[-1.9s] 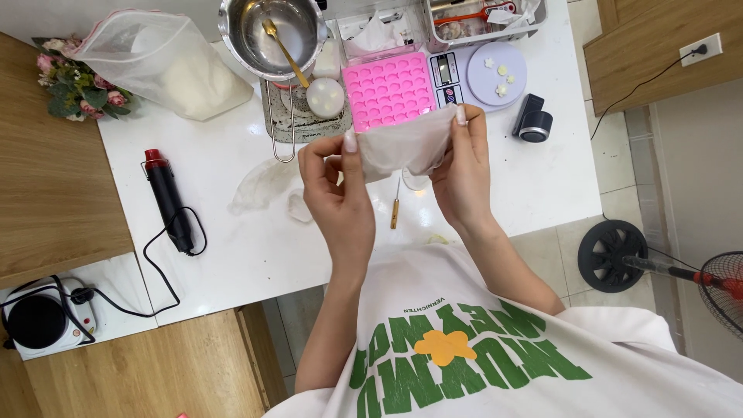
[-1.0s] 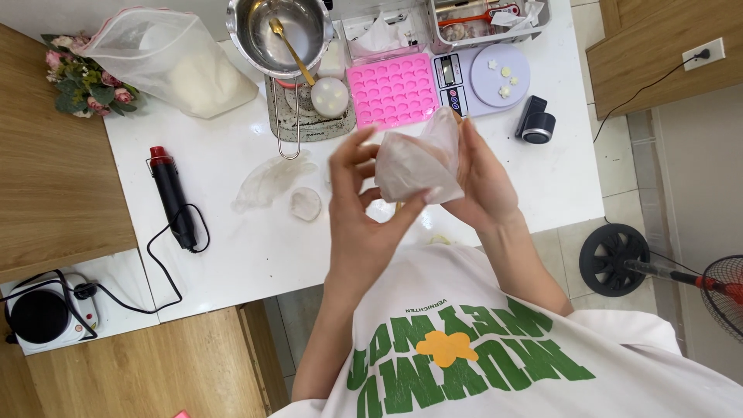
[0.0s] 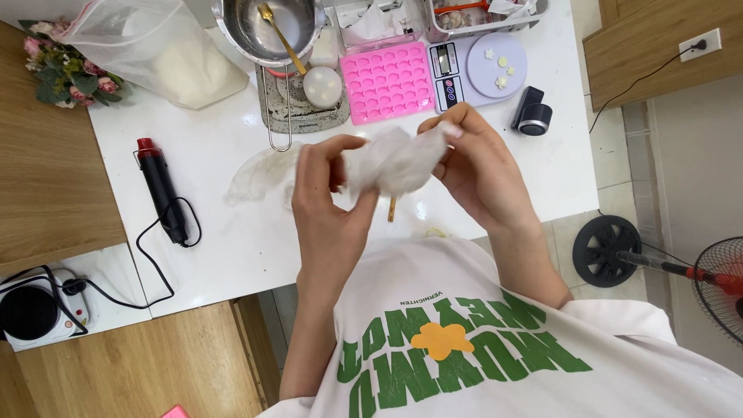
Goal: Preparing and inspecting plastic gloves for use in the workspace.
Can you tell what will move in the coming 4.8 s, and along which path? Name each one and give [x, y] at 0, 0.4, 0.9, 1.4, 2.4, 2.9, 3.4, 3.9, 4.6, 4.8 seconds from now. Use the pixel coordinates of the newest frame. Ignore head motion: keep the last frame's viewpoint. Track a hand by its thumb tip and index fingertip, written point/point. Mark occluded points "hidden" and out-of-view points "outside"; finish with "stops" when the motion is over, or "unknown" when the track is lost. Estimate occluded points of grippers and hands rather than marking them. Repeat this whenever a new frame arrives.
translucent white plastic glove: [392, 161] [434, 165] [395, 186] [392, 153] [378, 146] [408, 131] [403, 131] [398, 130] [352, 128] [355, 129]
left hand: [373, 171]/[363, 147] [398, 188]/[401, 143] [391, 193]/[391, 180] [405, 194]/[380, 187] [405, 153]/[402, 150] [386, 190]/[376, 146] [404, 164]/[368, 138] [403, 161]/[360, 136] [343, 149]/[316, 123] [354, 151]/[321, 124]
right hand: [454, 125]/[448, 129] [466, 118]/[458, 114] [421, 187]/[420, 161] [427, 164]/[437, 155] [413, 187]/[415, 157] [418, 159]/[440, 161] [443, 149]/[452, 149] [434, 139]/[446, 140] [420, 157]/[427, 143] [416, 156]/[423, 136]

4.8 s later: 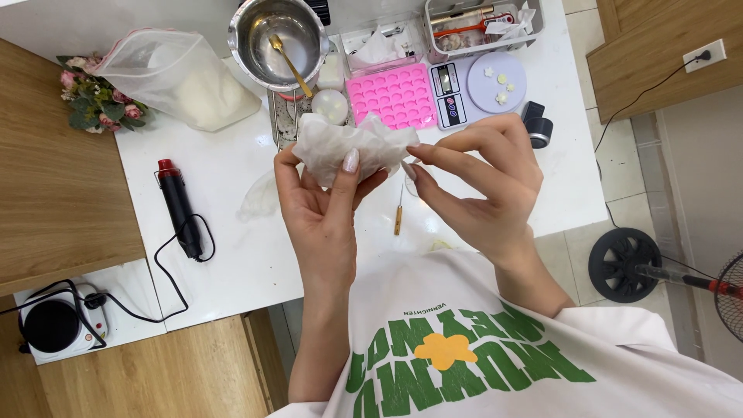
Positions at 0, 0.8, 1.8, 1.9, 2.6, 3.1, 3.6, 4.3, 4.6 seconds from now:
translucent white plastic glove: [352, 143] [305, 140] [346, 130] [354, 128] [360, 140] [327, 157] [373, 159] [390, 166] [380, 164]
left hand: [351, 164]/[320, 139] [299, 154]/[273, 137] [339, 156]/[328, 165] [349, 156]/[340, 167] [382, 154]/[381, 182] [333, 160]/[262, 144] [369, 169]/[350, 150] [382, 160]/[374, 151] [406, 182]/[342, 120]
right hand: [410, 167]/[414, 148] [470, 173]/[459, 153] [414, 189]/[439, 175] [391, 197]/[416, 164] [403, 170]/[416, 164] [470, 151]/[460, 149] [479, 160]/[487, 146] [417, 193]/[419, 161] [420, 170]/[427, 158]

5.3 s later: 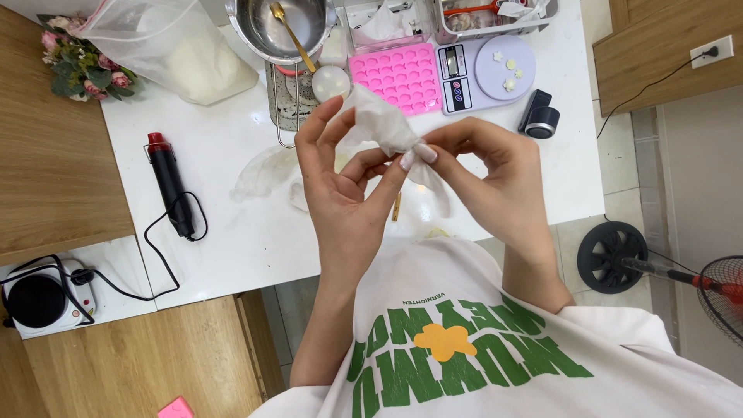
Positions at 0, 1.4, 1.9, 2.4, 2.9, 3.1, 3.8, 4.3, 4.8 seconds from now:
translucent white plastic glove: [391, 131] [408, 150] [413, 153] [421, 144] [409, 165] [384, 203] [393, 168] [404, 152] [414, 145]
left hand: [410, 171]/[337, 104] [402, 148]/[405, 148] [400, 153]/[402, 154] [413, 154]/[377, 121] [404, 158]/[397, 128] [389, 142]/[392, 113] [381, 147]/[390, 154] [397, 162]/[394, 149] [407, 170]/[402, 139]
right hand: [425, 158]/[429, 123] [420, 153]/[425, 140] [439, 146]/[432, 142] [443, 146]/[452, 135] [440, 167]/[419, 154] [425, 183]/[409, 169] [418, 135]/[415, 144] [441, 126]/[431, 145] [433, 145]/[430, 152]

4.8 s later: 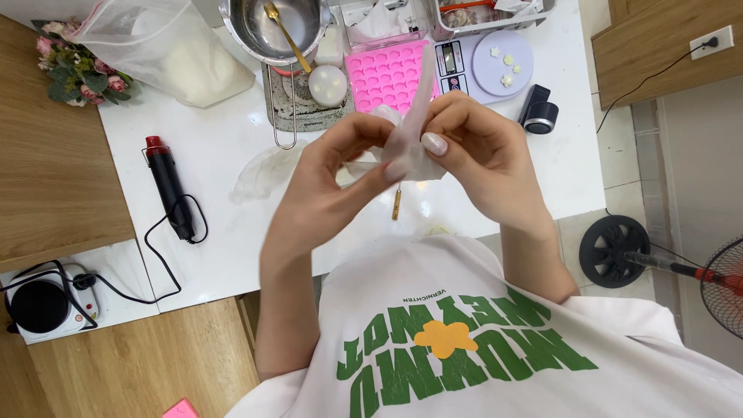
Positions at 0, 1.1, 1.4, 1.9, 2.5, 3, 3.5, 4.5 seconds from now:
translucent white plastic glove: [409, 142] [418, 158] [406, 163] [412, 159] [387, 146] [394, 145] [390, 135] [396, 148]
left hand: [402, 167]/[397, 136] [411, 118]/[417, 103] [387, 150]/[384, 105] [409, 192]/[397, 147] [364, 141]/[379, 122] [388, 154]/[395, 133] [406, 154]/[392, 132] [414, 176]/[401, 156]
right hand: [428, 142]/[425, 148] [437, 176]/[422, 159] [440, 176]/[442, 158] [451, 163]/[472, 148] [493, 108]/[496, 109] [446, 151]/[455, 130] [433, 159]/[447, 133] [472, 149]/[488, 140]

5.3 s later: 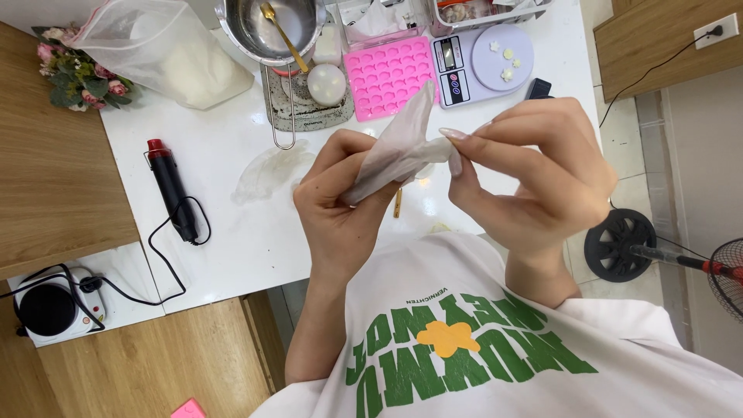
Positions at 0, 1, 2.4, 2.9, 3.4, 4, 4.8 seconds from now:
translucent white plastic glove: [401, 149] [416, 122] [417, 140] [423, 123] [428, 127] [426, 136] [404, 151]
left hand: [408, 179]/[401, 151] [416, 158]/[416, 136] [417, 157]/[405, 150] [421, 157]/[414, 143] [421, 152]/[423, 141] [418, 158]/[421, 150] [395, 172]/[392, 158]
right hand: [445, 154]/[462, 146] [427, 151]/[443, 142] [435, 159]/[440, 148] [444, 149]/[442, 137] [448, 147]/[447, 132] [441, 144]/[449, 136] [418, 152]/[424, 122]

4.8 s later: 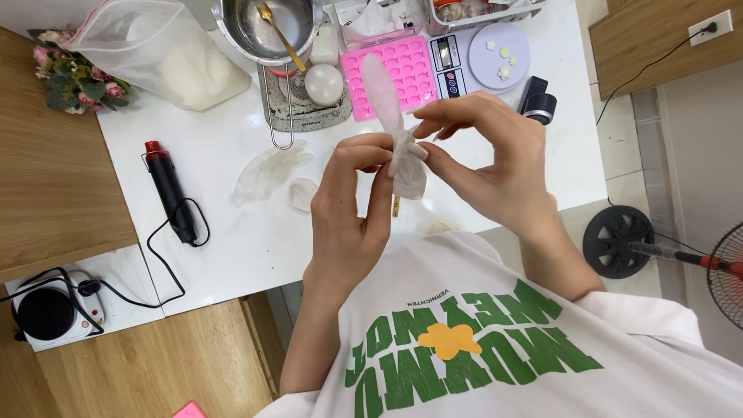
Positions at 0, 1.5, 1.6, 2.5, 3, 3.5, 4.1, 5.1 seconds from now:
translucent white plastic glove: [403, 151] [398, 132] [399, 132] [406, 145] [394, 148] [395, 176] [394, 169] [410, 166]
left hand: [394, 172]/[391, 158] [396, 146]/[388, 142] [398, 149]/[390, 142] [408, 182]/[389, 123] [371, 162]/[386, 133] [393, 169]/[386, 159] [395, 170]/[395, 166] [400, 176]/[404, 166]
right hand: [417, 152]/[422, 122] [416, 141]/[415, 133] [417, 143]/[415, 133] [419, 150]/[425, 137] [436, 148]/[443, 143] [418, 164]/[421, 128] [427, 161]/[426, 138] [432, 166]/[438, 150]

